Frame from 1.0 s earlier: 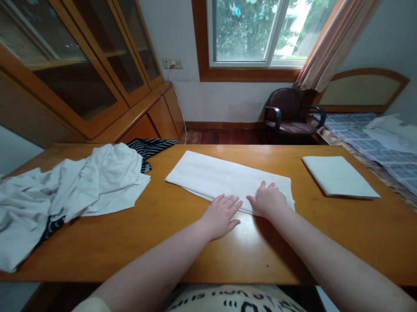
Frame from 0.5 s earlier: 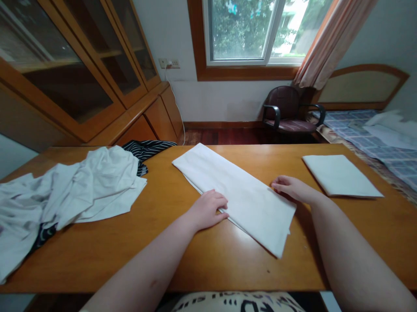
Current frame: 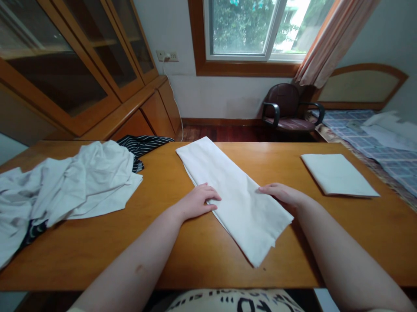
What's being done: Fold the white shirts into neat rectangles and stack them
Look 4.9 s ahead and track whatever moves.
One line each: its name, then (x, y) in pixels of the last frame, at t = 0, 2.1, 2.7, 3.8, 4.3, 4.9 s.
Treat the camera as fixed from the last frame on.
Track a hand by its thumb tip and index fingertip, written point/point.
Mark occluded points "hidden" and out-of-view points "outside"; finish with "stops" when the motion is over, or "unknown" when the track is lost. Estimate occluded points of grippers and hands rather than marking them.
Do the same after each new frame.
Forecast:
folded white shirt: (233, 192) (233, 179) (231, 184) stops
left hand: (217, 208)/(220, 203) (221, 196)/(227, 198) (222, 201)/(223, 204) (215, 187)/(213, 183) (215, 185)/(208, 176) (211, 188)/(213, 184)

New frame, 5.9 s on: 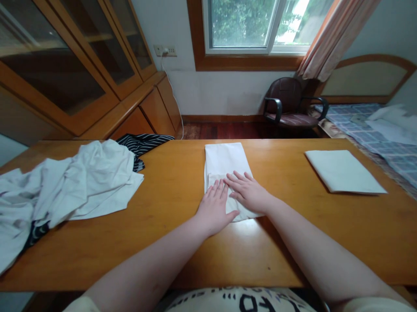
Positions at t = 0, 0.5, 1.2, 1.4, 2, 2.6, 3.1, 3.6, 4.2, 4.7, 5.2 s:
folded white shirt: (230, 177) (231, 182) (228, 181) (229, 181) (230, 184) (232, 184) (234, 186) (237, 188) (238, 187) (234, 187) (233, 183)
left hand: (238, 211)/(228, 184) (234, 196)/(224, 179) (233, 193)/(224, 172) (233, 197)/(224, 172) (217, 196)/(218, 177) (219, 202)/(223, 184) (219, 203)/(226, 184) (209, 195)/(226, 185) (216, 193)/(225, 184) (217, 191)/(222, 183) unknown
right hand: (232, 192)/(225, 179) (242, 182)/(241, 169) (230, 193)/(230, 175) (232, 205)/(233, 178) (246, 183)/(239, 177) (255, 180)/(256, 180) (250, 177)/(252, 182) (253, 180)/(252, 184) (255, 177)/(251, 183) (258, 191)/(249, 173) (252, 189)/(245, 185)

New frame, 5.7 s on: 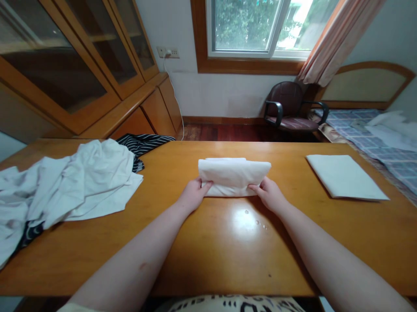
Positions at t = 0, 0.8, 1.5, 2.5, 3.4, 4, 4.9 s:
folded white shirt: (233, 176) (228, 184) (228, 186) (230, 188) (235, 197) (233, 200) (231, 186)
left hand: (212, 182)/(212, 182) (213, 184)/(210, 196) (226, 181)/(225, 166) (224, 193)/(212, 189) (217, 176)/(219, 177) (229, 184)/(224, 170) (229, 185)/(224, 169)
right hand: (249, 186)/(248, 182) (250, 181)/(248, 183) (235, 178)/(234, 166) (235, 177)/(237, 164) (244, 174)/(240, 174) (237, 179)/(233, 170) (239, 179)/(237, 168)

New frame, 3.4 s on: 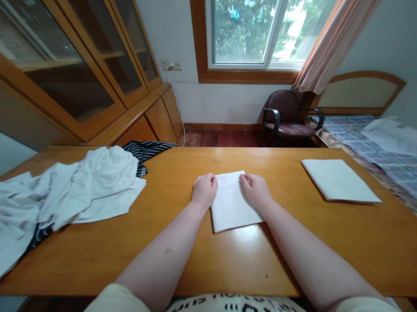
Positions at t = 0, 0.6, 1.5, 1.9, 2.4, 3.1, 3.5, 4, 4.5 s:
folded white shirt: (234, 200) (232, 203) (230, 190) (230, 188) (230, 188) (232, 202) (232, 201) (233, 200) (233, 194)
left hand: (216, 180)/(218, 181) (228, 188)/(223, 174) (228, 189)/(224, 174) (231, 193)/(229, 179) (232, 195)/(228, 179) (228, 190)/(225, 177) (225, 186)/(220, 175) (220, 183)/(209, 171) (218, 179)/(206, 166)
right hand: (242, 178)/(238, 178) (235, 183)/(232, 174) (237, 182)/(236, 172) (234, 185)/(234, 172) (233, 185)/(234, 173) (231, 187)/(230, 175) (234, 182)/(238, 172) (241, 179)/(243, 179) (242, 180)/(241, 168)

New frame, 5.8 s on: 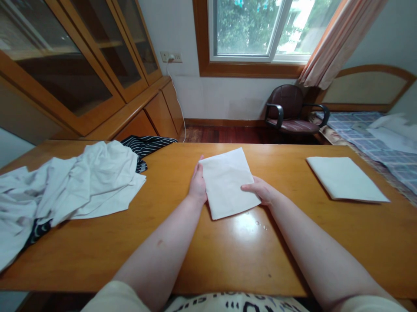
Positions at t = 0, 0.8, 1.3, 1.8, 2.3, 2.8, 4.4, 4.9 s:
folded white shirt: (229, 182) (235, 196) (236, 198) (234, 191) (230, 178) (232, 167) (355, 173) (350, 174)
left hand: (201, 162)/(209, 159) (210, 166)/(212, 172) (217, 168)/(224, 172) (211, 166)/(220, 167) (212, 166)/(216, 164) (222, 175)/(222, 166) (209, 167)/(218, 167) (210, 167)/(218, 167)
right hand: (243, 190)/(235, 179) (245, 175)/(241, 175) (250, 170)/(243, 174) (244, 179)/(240, 174) (250, 177)/(241, 171) (258, 167)/(246, 165) (365, 183)/(376, 174) (376, 187)/(377, 181)

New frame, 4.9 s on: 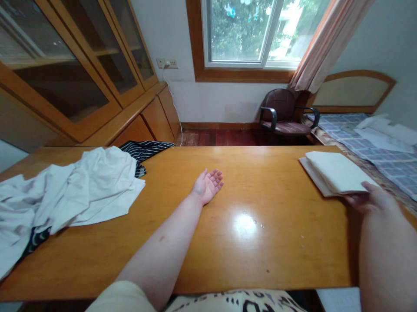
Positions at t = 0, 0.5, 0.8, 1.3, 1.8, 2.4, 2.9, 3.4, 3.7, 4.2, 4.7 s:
left hand: (208, 170)/(216, 170) (209, 170)/(217, 171) (209, 169)/(217, 171) (210, 170)/(218, 171) (211, 171)/(212, 170) (115, 195)/(101, 188) unknown
right hand: (362, 184)/(362, 178) (318, 153)/(324, 151) (314, 157)/(325, 153) (302, 154)/(308, 148) (250, 172)/(251, 178) stops

